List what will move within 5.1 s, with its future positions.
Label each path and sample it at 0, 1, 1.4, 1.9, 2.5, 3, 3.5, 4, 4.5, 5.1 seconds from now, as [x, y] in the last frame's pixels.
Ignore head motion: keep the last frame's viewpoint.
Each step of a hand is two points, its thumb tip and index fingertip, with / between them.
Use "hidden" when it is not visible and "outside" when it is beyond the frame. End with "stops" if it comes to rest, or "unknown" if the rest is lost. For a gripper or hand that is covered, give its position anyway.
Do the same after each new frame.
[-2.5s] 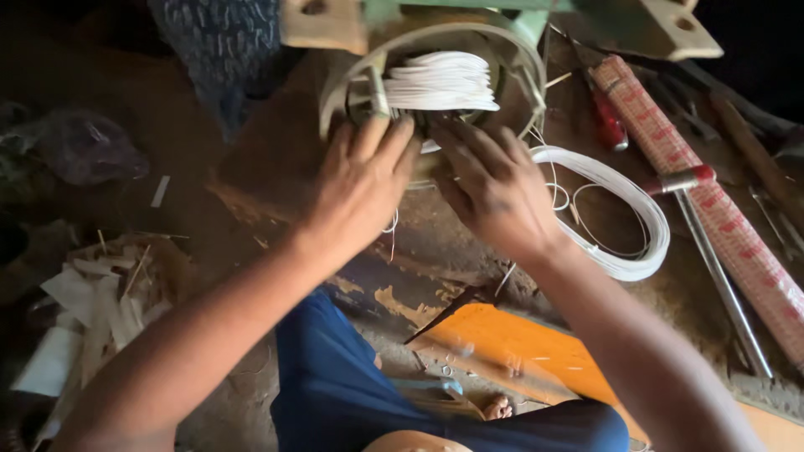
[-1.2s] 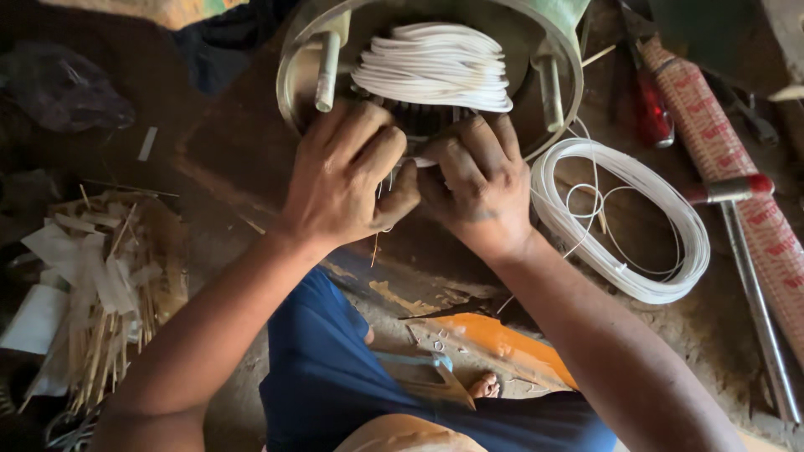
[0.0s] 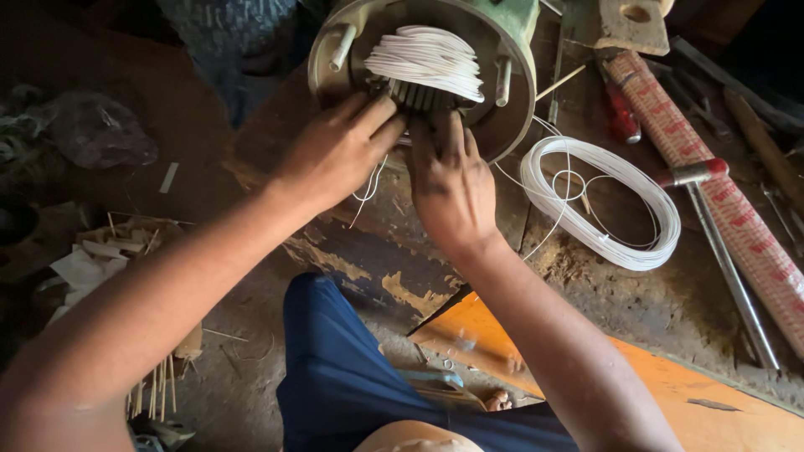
red-tipped mallet with steel handle: [722, 251] [722, 251] [722, 251] [719, 275] [581, 233] [553, 193] [475, 161] [506, 194] [430, 162] [506, 202]
left hand: [387, 140]/[396, 123] [376, 142]/[394, 123] [363, 164]/[380, 115] [327, 138]/[296, 94] [390, 130]/[332, 57] [393, 133]/[336, 81] [387, 133]/[329, 89] [360, 119]/[329, 86] [334, 108]/[329, 90] [322, 107]/[288, 72]
right hand: [417, 154]/[417, 124] [412, 154]/[412, 127] [393, 147]/[399, 119] [691, 220]/[702, 187] [600, 277]/[582, 253] [495, 204]/[455, 156] [458, 193]/[428, 138] [485, 237]/[491, 183] [430, 220]/[415, 175] [514, 251]/[503, 208]

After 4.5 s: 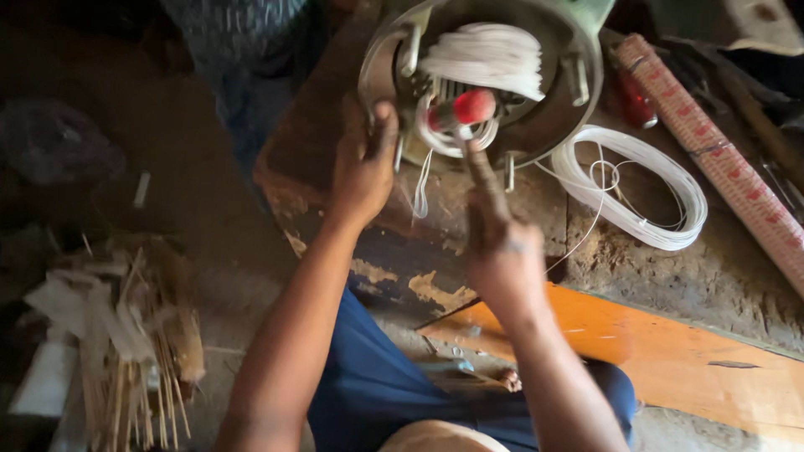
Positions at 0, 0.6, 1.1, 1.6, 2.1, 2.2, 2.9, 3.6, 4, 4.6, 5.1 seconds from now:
green metal motor stator housing with white windings: [479, 73] [483, 55] [490, 26] [593, 11] [535, 27] [523, 38] [498, 60] [498, 60] [498, 60] [498, 60] [506, 66]
red-tipped mallet with steel handle: [475, 157] [559, 190] [688, 185] [730, 203] [731, 207] [733, 208] outside outside outside [773, 208] [665, 173]
left hand: [386, 105]/[364, 85] [386, 106]/[337, 68] outside [562, 80]/[534, 17] [464, 111]/[457, 45] [431, 112]/[408, 54] [493, 186]/[493, 142] [489, 159]/[486, 137] [489, 163]/[485, 142] [452, 158]/[429, 139] [452, 106]/[433, 54]
right hand: [488, 216]/[476, 172] [570, 241]/[563, 200] [682, 205]/[686, 188] [719, 222]/[726, 203] [714, 222]/[723, 206] [717, 226]/[724, 201] [508, 162]/[497, 125] [508, 158]/[505, 136] [504, 173]/[505, 143] [753, 223]/[754, 209] [590, 256]/[629, 199]

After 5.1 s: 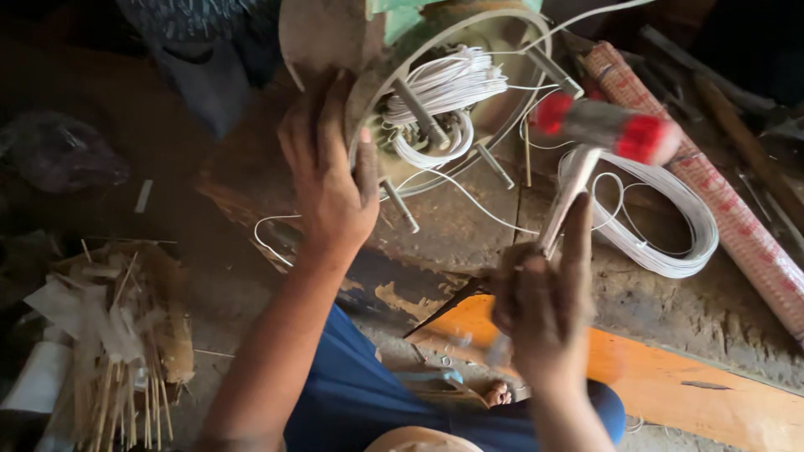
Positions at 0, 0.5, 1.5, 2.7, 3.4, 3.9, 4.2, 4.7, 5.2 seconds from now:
green metal motor stator housing with white windings: [427, 85] [419, 76] [421, 75] [425, 76] [422, 114] stops
red-tipped mallet with steel handle: [568, 195] [461, 202] [537, 232] [453, 207] [797, 223] [799, 253] stops
coil of white wire: [641, 211] [641, 211] [641, 211] [641, 211] [641, 211] [642, 214] [683, 224] [700, 354] [626, 396]
left hand: [367, 127]/[342, 77] [360, 133]/[335, 86] [356, 140]/[330, 86] [358, 123]/[333, 74] [573, 294]/[586, 272] [652, 246]/[650, 234] [654, 256]/[682, 260] [578, 437]/[574, 407] [571, 398]/[578, 355]
right hand: [526, 276]/[566, 217] [483, 269]/[480, 219] [534, 281]/[547, 222] [484, 264]/[470, 223] [796, 242]/[795, 221] [741, 277]/[742, 267] [797, 270]/[742, 252] outside outside

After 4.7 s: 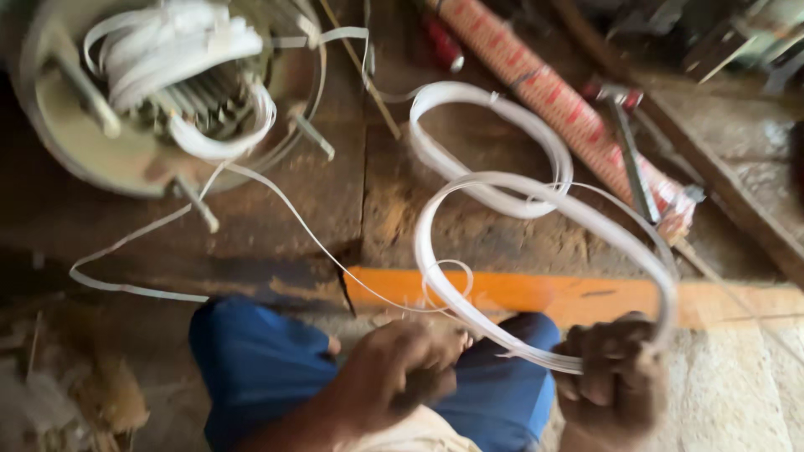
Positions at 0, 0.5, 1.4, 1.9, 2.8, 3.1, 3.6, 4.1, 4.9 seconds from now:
coil of white wire: [544, 272] [499, 330] [420, 377] [427, 352] [401, 369] [388, 364] [373, 361] [323, 341] [333, 348]
left hand: [452, 384]/[447, 355] [417, 355]/[376, 320] [329, 375]/[360, 410] [332, 358]/[343, 401] [341, 364]/[329, 431] [333, 341]/[343, 375] [336, 343]/[356, 371] [251, 329]/[297, 349] [252, 343]/[349, 287]
right hand: [650, 352]/[610, 356] [577, 407]/[547, 403] [496, 362]/[473, 351] [393, 423]/[399, 391] [519, 393]/[484, 394] [463, 381]/[443, 369] [341, 333]/[330, 285] [349, 287]/[339, 244] [352, 268]/[358, 266]

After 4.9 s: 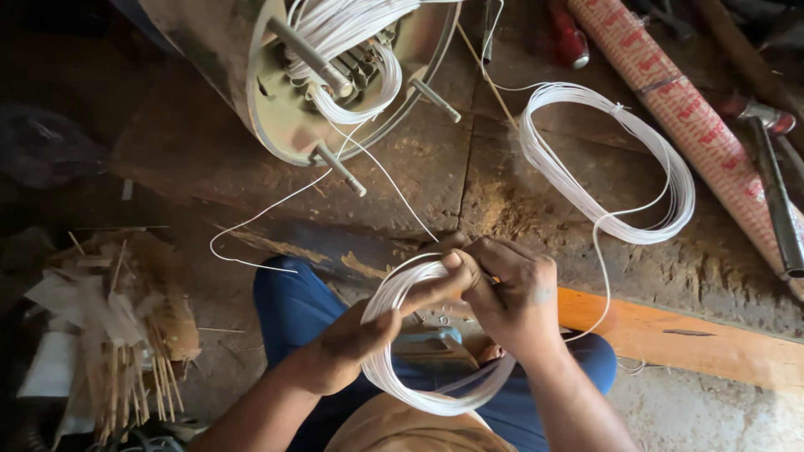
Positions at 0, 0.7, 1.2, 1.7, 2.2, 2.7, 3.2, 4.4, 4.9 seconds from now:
coil of white wire: [440, 334] [444, 313] [452, 297] [446, 312] [440, 305] [447, 291] [428, 233] [426, 146] [437, 169]
left hand: [388, 317]/[460, 278] [429, 327]/[451, 232] [394, 264]/[434, 202] [400, 289]/[455, 230] [395, 289]/[445, 225] [408, 273]/[452, 216] [388, 198]/[440, 153] [363, 79]/[388, 40] [390, 119]/[405, 72]
right hand: [460, 259]/[464, 258] [441, 361]/[514, 266] [459, 373]/[503, 318] [459, 401]/[467, 385] [463, 347]/[508, 268] [449, 358]/[508, 267] [478, 232]/[486, 186] [488, 127]/[430, 59] [458, 150]/[435, 92]

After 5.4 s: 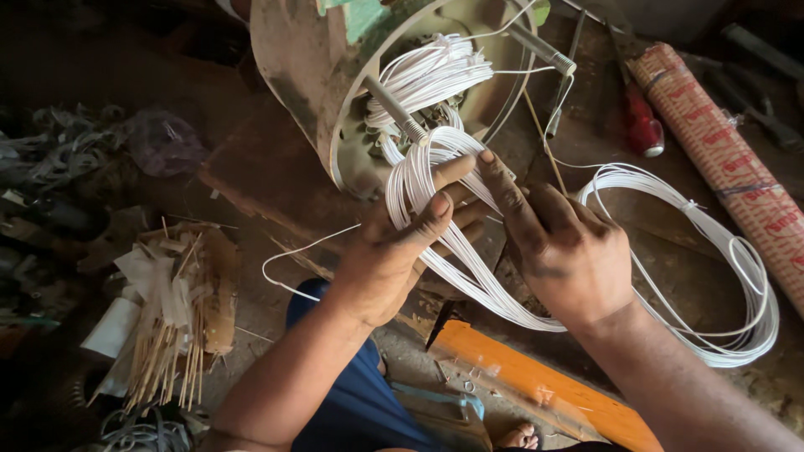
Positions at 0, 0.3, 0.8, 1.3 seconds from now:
coil of white wire: [471, 230] [484, 233] [473, 252] [484, 248]
left hand: [442, 207]/[452, 159] [413, 219]/[447, 189] [370, 176]/[280, 125] [352, 208]/[276, 163]
right hand: [516, 223]/[492, 158] [508, 217]/[497, 155] [489, 234]/[477, 175] [501, 232]/[489, 183]

